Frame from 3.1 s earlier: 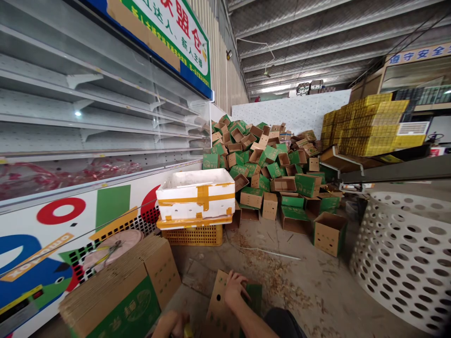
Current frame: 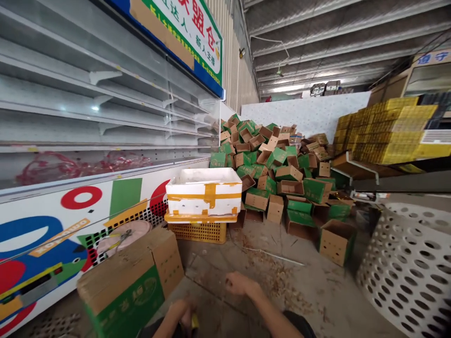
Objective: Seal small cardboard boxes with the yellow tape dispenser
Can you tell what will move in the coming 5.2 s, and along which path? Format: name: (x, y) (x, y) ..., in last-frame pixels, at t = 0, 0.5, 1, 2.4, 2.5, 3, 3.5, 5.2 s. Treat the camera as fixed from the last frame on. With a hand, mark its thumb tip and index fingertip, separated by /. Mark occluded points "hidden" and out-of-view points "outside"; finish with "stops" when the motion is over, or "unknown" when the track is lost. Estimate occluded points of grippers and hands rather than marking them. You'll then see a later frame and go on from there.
yellow tape dispenser: hidden (203, 262) (211, 267) (213, 263) (215, 260) (216, 259) (216, 260) (225, 256)

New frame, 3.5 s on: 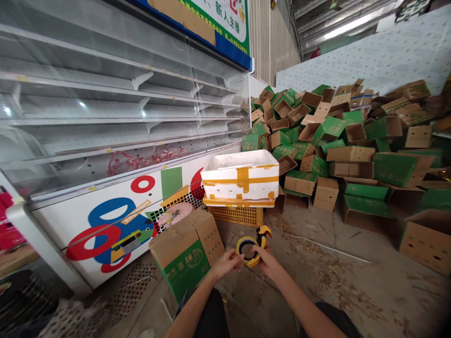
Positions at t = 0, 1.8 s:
yellow tape dispenser: (253, 247) (263, 245)
left hand: (244, 255)/(242, 258) (152, 304)/(152, 287)
right hand: (252, 249)/(255, 247) (262, 245)/(267, 243)

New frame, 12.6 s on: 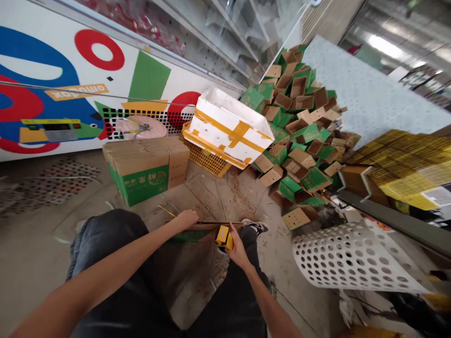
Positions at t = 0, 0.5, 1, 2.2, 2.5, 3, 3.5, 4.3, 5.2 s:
yellow tape dispenser: hidden (213, 253) (212, 288) (209, 259) (204, 256) (205, 256) (210, 252) (235, 243) (217, 252)
small green and brown cardboard box: (201, 232) (203, 234) (206, 236) (189, 244) stops
left hand: (194, 222)/(192, 222) (183, 222)/(177, 222) (192, 206)/(183, 210) (188, 215)/(177, 217) (185, 217)/(176, 217) (188, 246)/(185, 223) (188, 244)/(178, 243) (200, 241)/(206, 235) (192, 225)/(191, 213)

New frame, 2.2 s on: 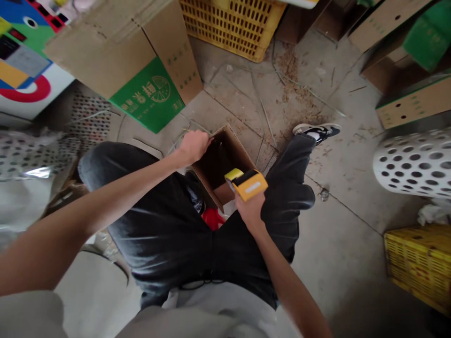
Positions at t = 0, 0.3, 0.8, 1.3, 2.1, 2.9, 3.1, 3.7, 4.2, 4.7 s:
yellow tape dispenser: (247, 184) (241, 181) (242, 181) (246, 178) (284, 168) (256, 178) (251, 178) (240, 170) (234, 165) (223, 163)
small green and brown cardboard box: (223, 169) (224, 171) (222, 170) (221, 171) (223, 171) (220, 172) (218, 171) (225, 178) (226, 179) (221, 179)
left hand: (212, 138)/(202, 142) (208, 141)/(201, 142) (222, 171)/(214, 148) (219, 170)/(211, 169) (233, 167)/(241, 159) (219, 150)/(217, 135) (213, 149)/(205, 140) (218, 158)/(211, 151) (216, 156)/(214, 150) (204, 138)/(210, 149)
right hand: (236, 191)/(245, 184) (234, 189)/(246, 183) (235, 188)/(247, 183) (233, 183)/(248, 178) (275, 166)/(283, 160) (243, 185)/(256, 177) (244, 186)/(249, 180) (253, 165)/(247, 182) (246, 160)/(239, 174) (232, 158)/(231, 168)

